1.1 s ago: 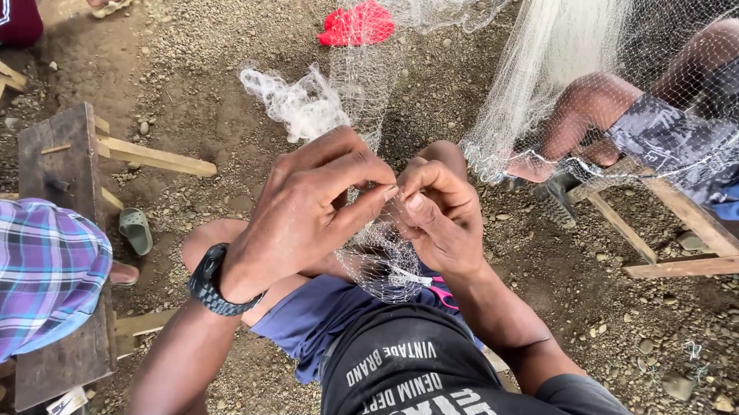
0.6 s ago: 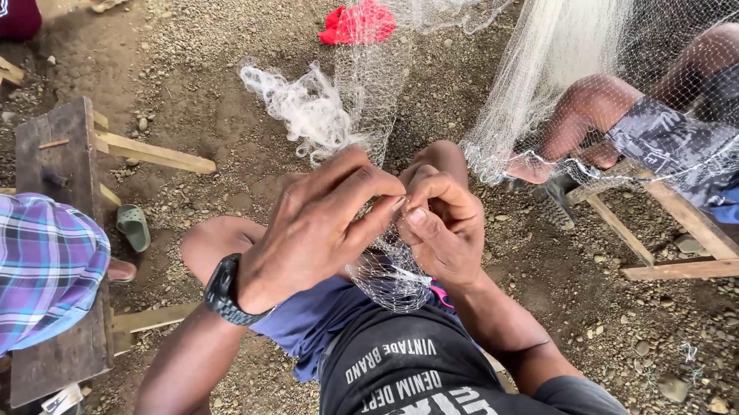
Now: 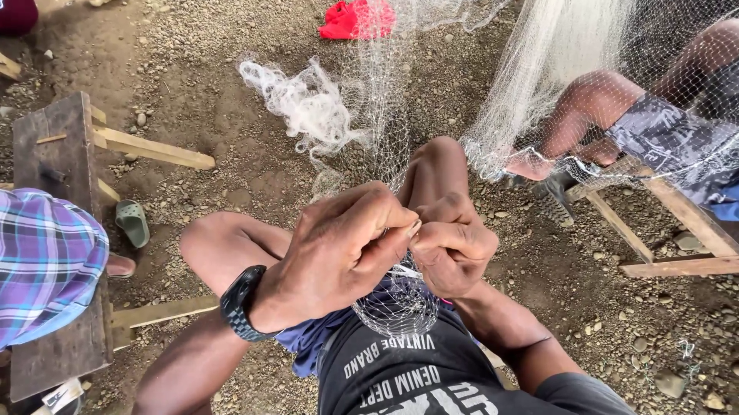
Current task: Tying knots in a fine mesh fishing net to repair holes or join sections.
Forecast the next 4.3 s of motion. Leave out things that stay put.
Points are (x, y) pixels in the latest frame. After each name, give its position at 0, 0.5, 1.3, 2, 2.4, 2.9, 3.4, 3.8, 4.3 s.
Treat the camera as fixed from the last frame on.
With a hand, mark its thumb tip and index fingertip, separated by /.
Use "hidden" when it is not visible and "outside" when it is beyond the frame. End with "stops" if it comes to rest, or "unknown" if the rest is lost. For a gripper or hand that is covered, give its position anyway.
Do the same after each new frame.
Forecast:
fine white mesh fishing net: (390, 179) (389, 164) (378, 210) (380, 218) (379, 224) (382, 225) (381, 246) (388, 175) (375, 195)
left hand: (399, 222)/(384, 248) (411, 234)/(402, 236) (378, 168)/(378, 162) (376, 174)/(382, 153) (381, 173)/(374, 173) (386, 180)/(393, 172) (392, 194)/(381, 202) (385, 216)/(364, 250) (404, 135)/(391, 111)
right hand: (416, 241)/(414, 237) (432, 241)/(429, 245) (415, 186)/(396, 159) (412, 171)/(401, 172) (411, 170)/(400, 171) (415, 179)/(404, 181) (406, 211)/(403, 207) (407, 232)/(406, 234) (451, 183)/(446, 178)

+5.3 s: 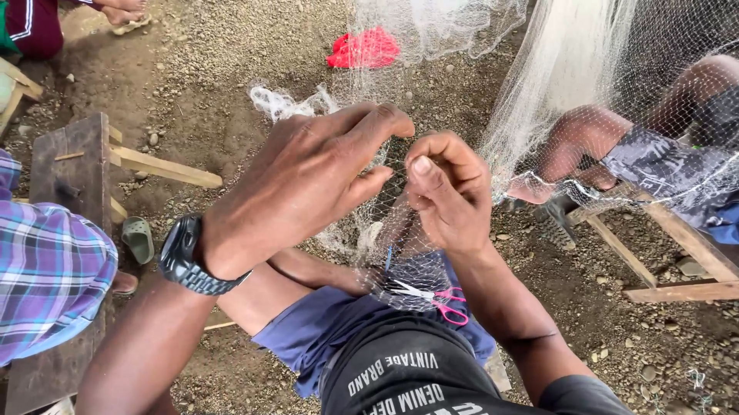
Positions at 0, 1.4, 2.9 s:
fine white mesh fishing net: (390, 207) (389, 227) (435, 218)
left hand: (382, 175)/(399, 130) (394, 177)/(387, 177) (369, 207)/(408, 244)
right hand: (420, 165)/(409, 163) (414, 179)/(406, 179) (497, 215)/(493, 203)

